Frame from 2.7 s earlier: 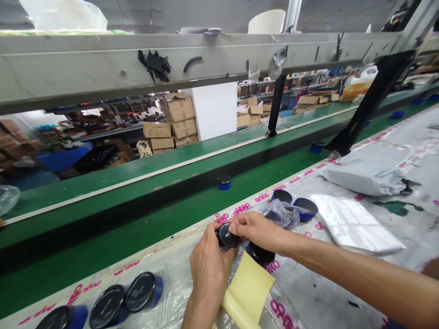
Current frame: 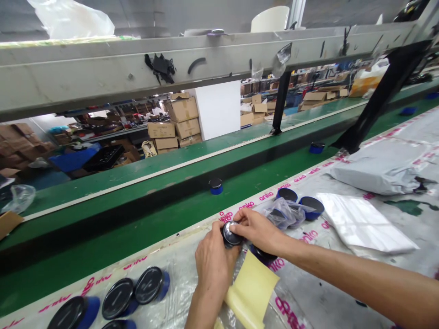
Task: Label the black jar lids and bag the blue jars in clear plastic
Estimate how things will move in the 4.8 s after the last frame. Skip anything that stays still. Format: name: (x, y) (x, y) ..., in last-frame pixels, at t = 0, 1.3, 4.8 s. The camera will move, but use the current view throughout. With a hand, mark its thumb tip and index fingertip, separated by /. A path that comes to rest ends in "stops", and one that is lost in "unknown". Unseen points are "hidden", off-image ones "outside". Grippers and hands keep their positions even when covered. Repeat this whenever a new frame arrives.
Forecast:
right hand: (233, 226)/(234, 223) (263, 220)/(260, 224) (298, 271)/(272, 247)

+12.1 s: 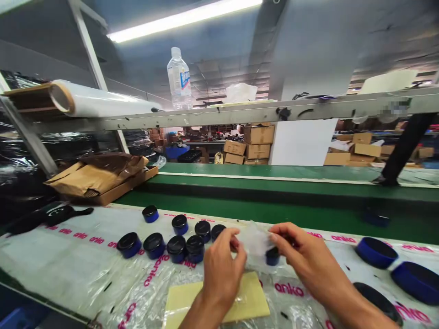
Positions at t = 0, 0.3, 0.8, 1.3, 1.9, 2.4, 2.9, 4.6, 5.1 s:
blue jar with black lid: (218, 233) (218, 233) (218, 233) (222, 237) (225, 234) (226, 233) (230, 229) (260, 245) (260, 245)
clear plastic bag: (254, 242) (220, 198) (222, 219) (222, 231) (225, 232) (228, 230) (232, 228) (238, 236) (238, 236)
clear plastic bag: hidden hidden hidden hidden hidden hidden hidden outside (240, 230)
left hand: (237, 245)/(242, 235) (206, 204)/(209, 203) (207, 228)/(211, 230) (212, 239)/(214, 240) (219, 244)/(217, 243) (219, 241)/(220, 239) (215, 225)/(220, 224) unknown
right hand: (270, 235)/(267, 236) (230, 201)/(226, 201) (234, 232)/(228, 231) (235, 241)/(231, 245) (241, 233)/(231, 222) (231, 242)/(230, 233) (242, 222)/(245, 233) outside (234, 230)/(238, 238)

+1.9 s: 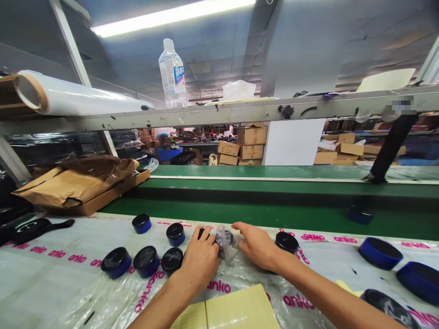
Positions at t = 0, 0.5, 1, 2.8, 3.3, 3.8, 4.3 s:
blue jar with black lid: (226, 243) (227, 242) (232, 239) (238, 245) stops
clear plastic bag: (225, 240) (228, 237) (232, 235) (240, 241) stops
clear plastic bag: hidden hidden hidden outside (251, 241) (193, 208) (204, 232)
left hand: (220, 256)/(218, 254) (220, 252)/(221, 250) (216, 234)/(220, 233) unknown
right hand: (244, 241)/(232, 230) (233, 252)/(231, 242) (244, 230)/(247, 241) outside (243, 245)/(245, 253) (205, 215)/(199, 217) (215, 246)/(213, 248)

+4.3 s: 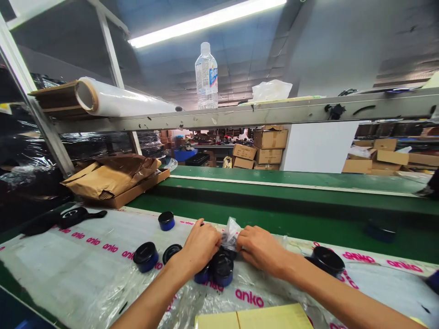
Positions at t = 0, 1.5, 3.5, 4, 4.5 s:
blue jar with black lid: (228, 249) (234, 224) (249, 236) stops
clear plastic bag: (230, 234) (233, 223) (251, 231) stops
left hand: (214, 244)/(218, 249) (224, 229)/(224, 231) unknown
right hand: (244, 250)/(241, 253) (245, 219)/(242, 219) outside outside outside

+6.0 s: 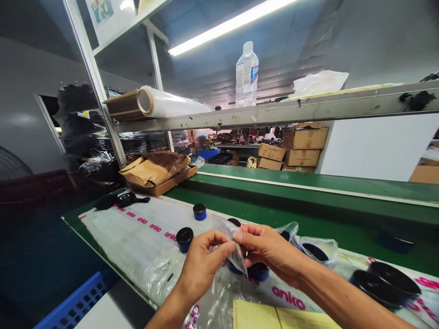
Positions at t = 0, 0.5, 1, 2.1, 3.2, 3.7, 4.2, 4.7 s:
blue jar with black lid: (258, 271) (258, 271) (258, 271) (258, 271) (269, 262) (265, 256) stops
clear plastic bag: (233, 247) (236, 210) (253, 228) (269, 249) (270, 254) (265, 248) stops
left hand: (235, 242)/(231, 249) (222, 225)/(223, 230) (239, 246)/(245, 250) (247, 262)/(252, 266) (258, 265)/(257, 259) (257, 266)/(255, 269) (254, 259)/(254, 261) (254, 257)/(254, 260)
right hand: (235, 235)/(239, 245) (255, 217)/(254, 219) (271, 233)/(271, 239) (285, 271)/(285, 277) (283, 263)/(283, 263) (280, 254)/(283, 257) (278, 259)/(280, 259) (279, 263)/(282, 261)

